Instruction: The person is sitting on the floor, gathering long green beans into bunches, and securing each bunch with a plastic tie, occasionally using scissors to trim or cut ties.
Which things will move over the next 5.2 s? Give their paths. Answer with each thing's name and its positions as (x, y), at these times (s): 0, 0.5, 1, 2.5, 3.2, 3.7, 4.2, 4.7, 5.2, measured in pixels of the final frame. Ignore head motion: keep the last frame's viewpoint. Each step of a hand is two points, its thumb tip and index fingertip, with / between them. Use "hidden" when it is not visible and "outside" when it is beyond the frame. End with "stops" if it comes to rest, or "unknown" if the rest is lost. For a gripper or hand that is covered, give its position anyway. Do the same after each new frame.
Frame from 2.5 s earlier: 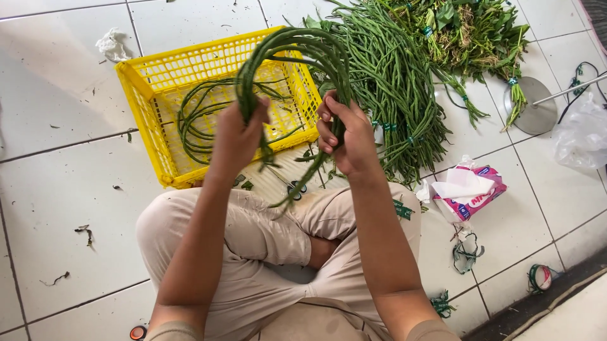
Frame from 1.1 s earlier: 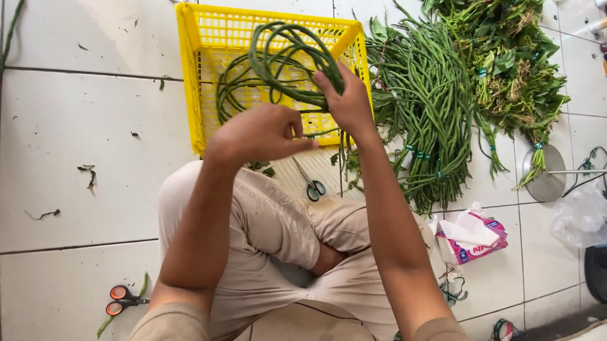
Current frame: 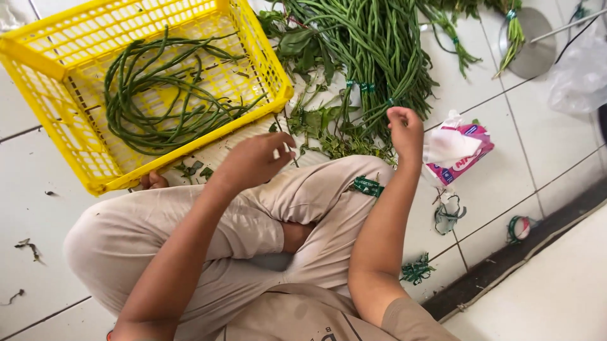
bunch of long green beans: (406, 52) (406, 52) (407, 71) (329, 94) (303, 88) (308, 79) (315, 84) (317, 85) (305, 91)
black and blue scissors: (261, 161) (261, 161) (261, 161) (267, 171) (288, 184) (290, 176) (293, 171) (292, 170) (295, 166)
green plastic tie: (390, 101) (390, 101) (391, 86) (281, 127) (269, 122) (280, 124) (289, 127) (293, 132) (266, 128)
left hand: (288, 156)/(290, 147) (387, 124)/(392, 115) (427, 83)/(418, 81) (275, 133)/(284, 136) (257, 140)/(275, 129) (277, 141)/(288, 126) (288, 143)/(297, 131) (294, 151)/(303, 139) (267, 138)/(278, 131)
right hand: (391, 111)/(392, 111) (418, 104)/(414, 99) (452, 86)/(426, 87) (274, 170)/(269, 158) (277, 199)/(286, 182) (295, 187)/(285, 180) (292, 180)/(290, 175) (286, 180)/(290, 172) (285, 171)/(298, 176)

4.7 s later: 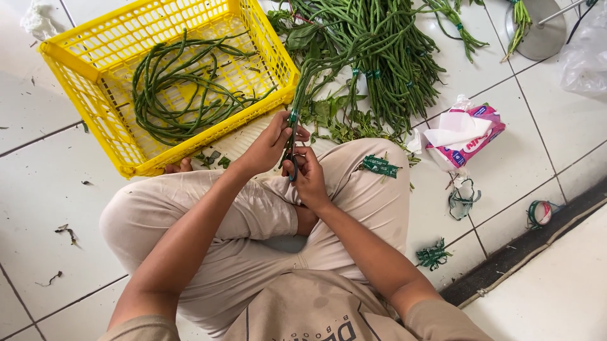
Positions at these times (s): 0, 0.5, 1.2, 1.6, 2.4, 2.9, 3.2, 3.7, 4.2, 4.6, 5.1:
bunch of long green beans: (313, 68) (302, 77) (324, 89) (326, 96) (306, 84) (306, 88) (340, 98) (376, 116) (375, 116) (368, 109) (355, 109)
green plastic tie: (293, 117) (267, 116) (296, 135) (296, 135) (305, 138) (311, 142) (344, 163) (381, 176) (372, 170) stops
left hand: (290, 130)/(299, 118) (264, 120)/(274, 113) (295, 147)/(294, 132) (296, 142)/(300, 131) (299, 139)/(285, 132) (301, 142)/(289, 129) (343, 161)/(330, 144) (396, 178)/(384, 159) (383, 180)/(377, 157) (379, 174)/(365, 157) (347, 160)/(345, 148)
right hand: (284, 160)/(288, 153) (283, 153)/(297, 157) (310, 133)/(301, 140) (306, 138)/(303, 139) (309, 138)/(308, 130) (325, 142)/(320, 134) (359, 158)/(371, 147) (402, 176)/(408, 174) (394, 179)/(404, 180) (393, 171)/(417, 165) (347, 118)/(374, 59)

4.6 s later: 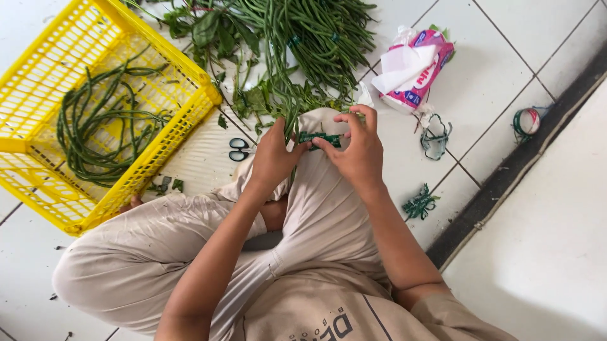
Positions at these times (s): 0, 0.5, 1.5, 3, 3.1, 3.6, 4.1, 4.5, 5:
bunch of long green beans: (283, 81) (247, 90) outside (107, 103) stops
bunch of long green beans: hidden hidden hidden hidden hidden outside outside (160, 1) (115, 105)
green plastic tie: hidden hidden hidden (267, 32) (267, 32) (265, 26) outside (123, 73) (62, 218)
left hand: (310, 145)/(290, 133) (237, 153)/(230, 141) (102, 138)/(104, 141) (243, 90)/(242, 75) (257, 75)/(255, 62) (274, 29)/(266, 42) (233, 0)/(214, 17) (171, 79)/(167, 73) (104, 201)/(114, 194)
right hand: (315, 139)/(338, 123) (263, 98)/(251, 28) outside/(24, 42) (291, 38)/(296, 37) (285, 34)/(290, 34) (271, 30)/(273, 22) (255, 15)/outside (226, 60)/outside (175, 127)/(177, 116)

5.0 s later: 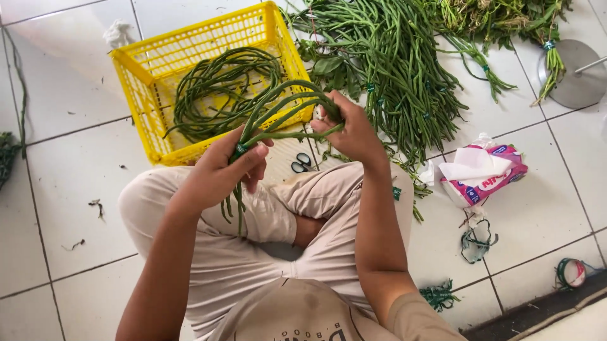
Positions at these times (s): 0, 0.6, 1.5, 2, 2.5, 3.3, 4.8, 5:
bunch of long green beans: (299, 92) (229, 92) (244, 112) (243, 111) (231, 87) (237, 75) (236, 68) (231, 68)
black and blue scissors: (305, 165) (305, 165) (297, 149) (299, 150) (278, 125) (263, 146) stops
green plastic tie: (241, 149) (247, 145) (252, 143) hidden hidden (241, 110) (242, 102) (238, 103)
left hand: (262, 151)/(267, 150) (258, 141)/(260, 143) (257, 147)/(261, 142) (245, 142)/(249, 141) (228, 122)/(236, 120) (247, 121)/(241, 108) (244, 115)/(241, 103) (240, 113)/(238, 105)

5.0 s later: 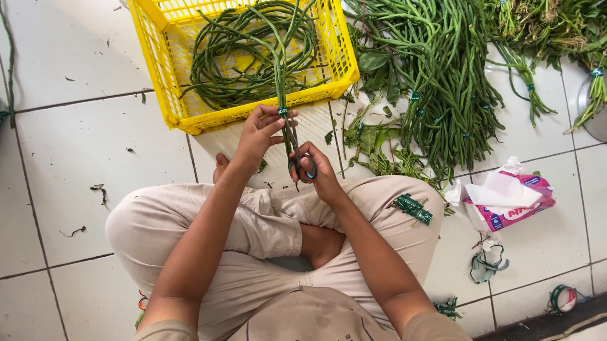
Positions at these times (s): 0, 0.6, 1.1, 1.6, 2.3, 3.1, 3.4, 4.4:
black and blue scissors: (297, 154) (298, 152) (306, 146) (308, 148) (293, 154) (295, 154) (300, 152) (313, 135)
right hand: (304, 157)/(294, 155) (300, 159)/(295, 154) (314, 146)/(299, 150) (317, 145)/(299, 154) (290, 161)/(287, 157) (286, 160)/(290, 152) (293, 159)/(293, 153) (317, 150)/(316, 148)

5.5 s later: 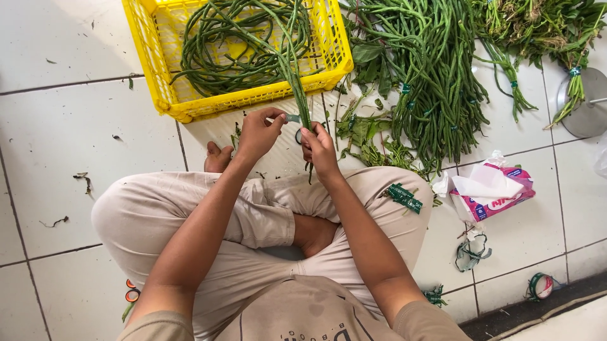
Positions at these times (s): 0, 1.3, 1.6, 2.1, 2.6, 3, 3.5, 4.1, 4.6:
bunch of long green beans: (289, 66) (409, 118) (412, 123) (382, 171) (353, 129) (319, 100) (348, 67) (313, 79) (317, 100)
green plastic tie: (292, 118) (427, 191) (414, 202) stops
left hand: (280, 119)/(285, 118) (426, 200)/(424, 197) (410, 190)/(434, 173) (363, 157)/(354, 154) (333, 157)/(345, 128) (313, 104)/(322, 95) (325, 110)/(326, 119) (302, 94)/(299, 99) (277, 87)/(279, 80)
right hand: (305, 130)/(302, 130) (425, 192)/(436, 188) (440, 191)/(451, 196) (413, 218)/(446, 210) (345, 160)/(333, 150) (302, 158)/(279, 162) (349, 145)/(335, 147) (292, 207)/(290, 158) (314, 161)/(316, 175)

